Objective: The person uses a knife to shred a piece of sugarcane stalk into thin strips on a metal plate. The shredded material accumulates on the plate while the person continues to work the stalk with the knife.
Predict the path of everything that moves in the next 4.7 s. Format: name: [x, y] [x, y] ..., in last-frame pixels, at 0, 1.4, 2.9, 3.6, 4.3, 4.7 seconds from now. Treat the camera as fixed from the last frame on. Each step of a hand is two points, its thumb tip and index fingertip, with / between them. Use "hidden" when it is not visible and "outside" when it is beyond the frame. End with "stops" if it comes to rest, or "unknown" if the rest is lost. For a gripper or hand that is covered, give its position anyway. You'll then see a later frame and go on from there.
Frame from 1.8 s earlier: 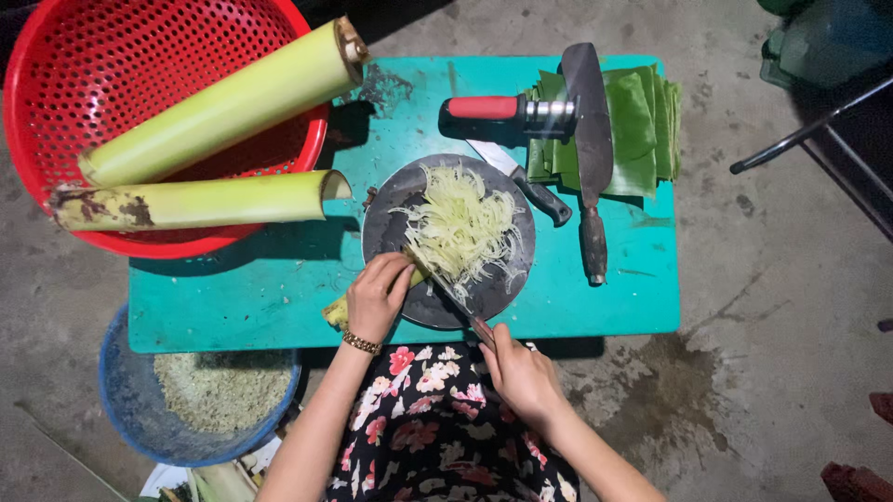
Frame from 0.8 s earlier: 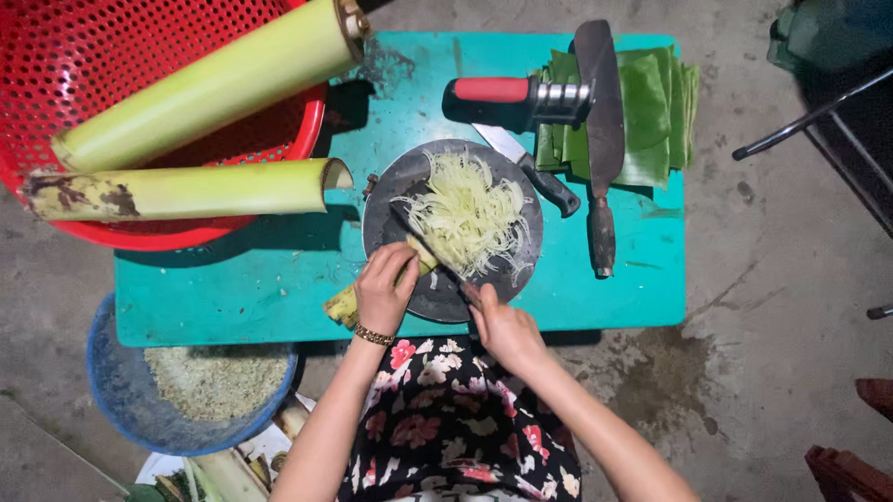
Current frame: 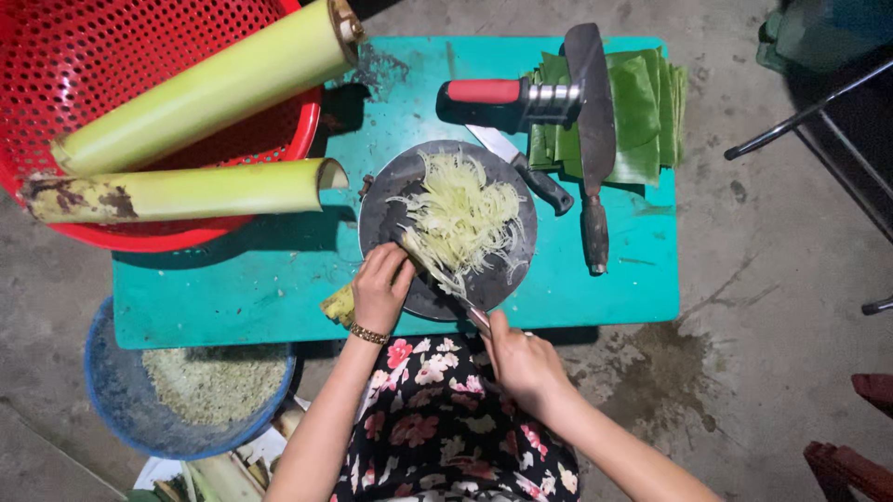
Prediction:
wooden-handled slicing knife: [455, 291] [463, 293] [453, 273] [454, 283] stops
short yellow-green stalk piece: [370, 284] [376, 291] [382, 289] [377, 247] [376, 264] [376, 257]
left hand: [410, 262]/[403, 254] [411, 271]/[411, 259] [412, 283]/[383, 263] [393, 254]/[379, 227] [383, 278]/[377, 249] [388, 267]/[377, 241]

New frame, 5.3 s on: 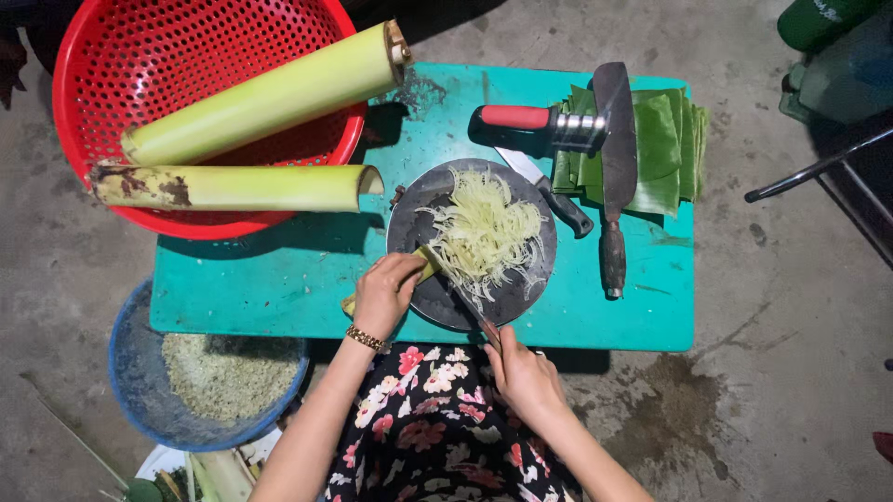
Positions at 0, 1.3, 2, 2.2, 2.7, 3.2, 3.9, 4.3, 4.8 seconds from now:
wooden-handled slicing knife: [467, 300] [461, 310] [460, 296] [453, 281] [454, 282] [448, 277] [457, 309] [446, 288] [456, 305]
right hand: [488, 350]/[505, 341] [496, 366]/[507, 355] [483, 344]/[494, 337] [479, 337]/[493, 327] [476, 335]/[491, 326] [473, 328]/[488, 320] [487, 358]/[500, 349] [476, 337]/[487, 328] [490, 357]/[504, 347]

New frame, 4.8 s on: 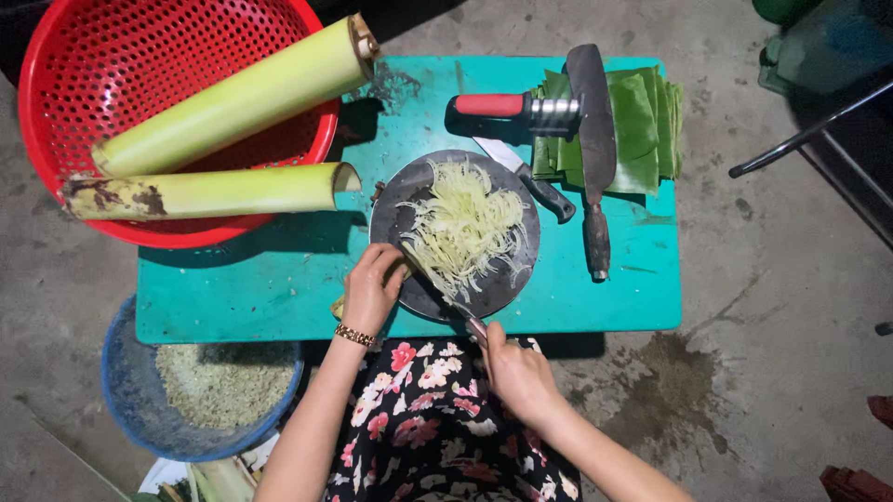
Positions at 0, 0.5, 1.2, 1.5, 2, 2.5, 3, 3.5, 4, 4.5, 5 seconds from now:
wooden-handled slicing knife: [446, 298] [445, 297] [447, 300] [445, 291] [443, 285] [435, 272] [435, 272] [431, 286] [447, 266] [455, 282] [438, 274]
short yellow-green stalk piece: [373, 287] [373, 287] [373, 290] [374, 287] [377, 284] [376, 287] [378, 287] [374, 292] [393, 287] stops
left hand: [402, 267]/[399, 255] [402, 270]/[398, 256] [403, 272]/[399, 263] [402, 271]/[398, 258] [401, 271]/[398, 259] [401, 271]/[396, 259] [402, 272]/[400, 260] [402, 273]/[398, 260] [422, 278]/[417, 262] [413, 270]/[413, 261] [413, 271]/[413, 260]
right hand: [483, 347]/[497, 337] [481, 343]/[494, 335] [480, 343]/[490, 335] [474, 335]/[488, 324] [469, 330]/[484, 321] [462, 322]/[475, 310] [465, 321]/[477, 309] [465, 327]/[477, 317] [479, 307]/[492, 293] [483, 327]/[499, 319] [478, 323]/[486, 311]

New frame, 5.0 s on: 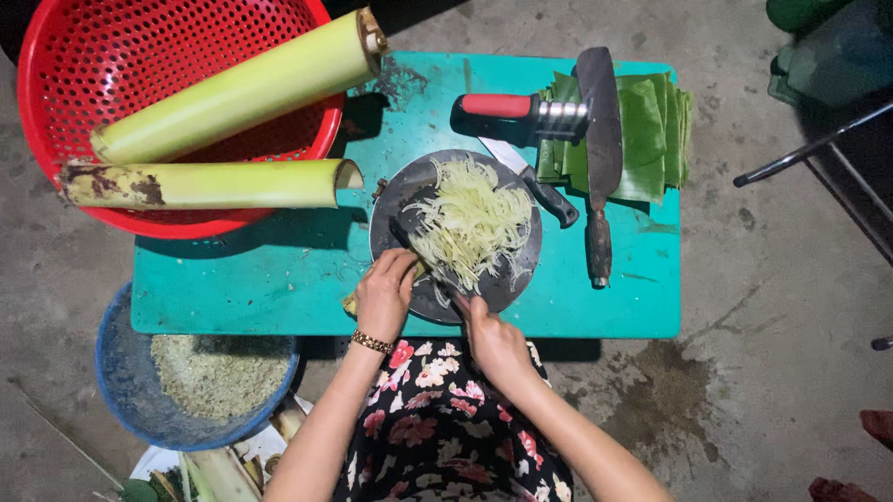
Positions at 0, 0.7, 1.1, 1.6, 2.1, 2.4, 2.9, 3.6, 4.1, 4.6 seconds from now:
wooden-handled slicing knife: [438, 273] [447, 274] [442, 274] [434, 275] [437, 286] [438, 271] [451, 270] [450, 288] [453, 304] [449, 302]
left hand: [412, 270]/[413, 258] [411, 269]/[410, 259] [410, 271]/[408, 260] [410, 272]/[408, 261] [409, 270]/[406, 259] [407, 270]/[405, 254] [398, 293]/[381, 272] [408, 273]/[409, 263] stops
right hand: [476, 324]/[484, 313] [475, 323]/[488, 313] [472, 322]/[483, 313] [470, 316]/[480, 309] [479, 333]/[487, 326] [469, 314]/[480, 301] [476, 318]/[492, 309] [475, 340]/[492, 332] [483, 363]/[495, 351] [479, 356]/[490, 346]

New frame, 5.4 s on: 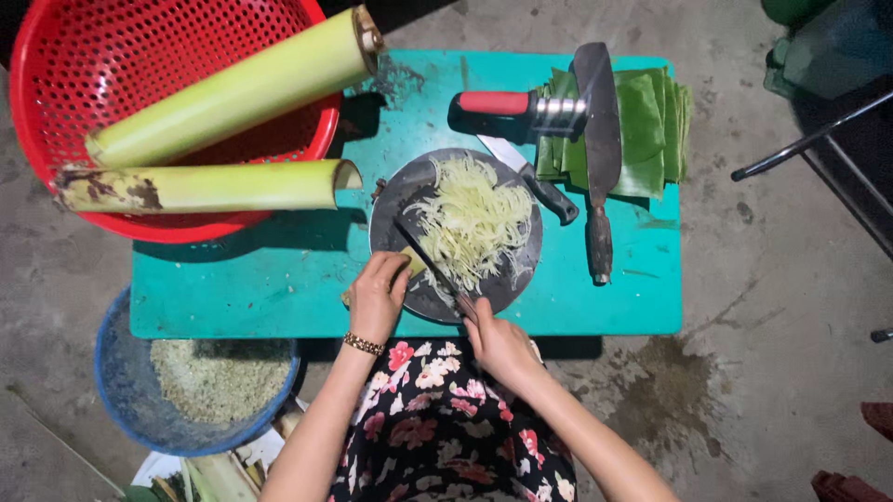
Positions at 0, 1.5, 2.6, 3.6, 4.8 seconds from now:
wooden-handled slicing knife: [441, 273] [435, 277] [483, 302] [485, 281] [484, 284]
left hand: [406, 269]/[405, 260] [409, 269]/[404, 257] [399, 265]/[390, 248] [432, 337]/[433, 332] [407, 236]/[405, 228]
right hand: [468, 322]/[478, 311] [466, 325]/[478, 311] [522, 343]/[528, 329] [513, 334]/[529, 322] [508, 346]/[521, 337]

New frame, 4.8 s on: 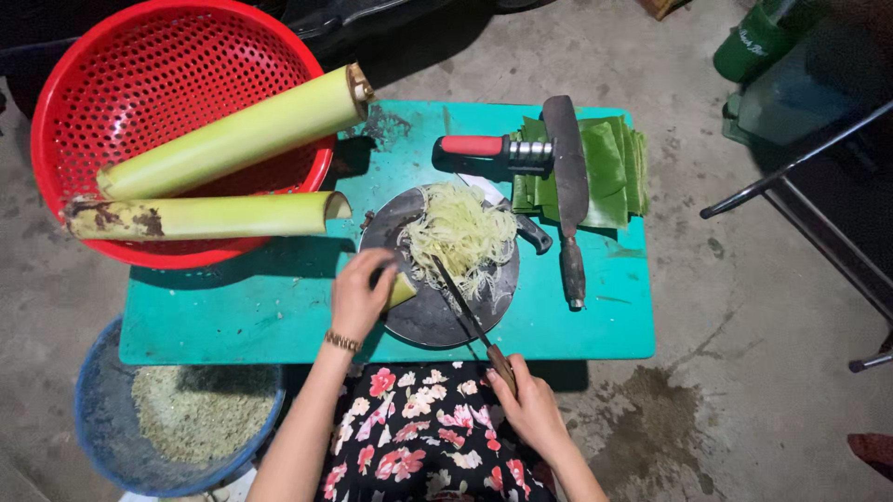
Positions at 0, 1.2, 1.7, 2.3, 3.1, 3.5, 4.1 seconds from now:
wooden-handled slicing knife: [469, 314] [442, 332] [440, 330] [439, 330] [429, 306] [424, 312] [434, 305]
short yellow-green stalk piece: [388, 294] [372, 303] stops
left hand: [395, 267]/[392, 259] [400, 302]/[398, 289] [400, 300]/[398, 287] [400, 303]/[395, 288] [396, 302]/[394, 288] stops
right hand: [493, 375]/[506, 366] [468, 387]/[478, 372] [469, 387]/[480, 372] [475, 389]/[483, 375] [454, 358]/[464, 344] stops

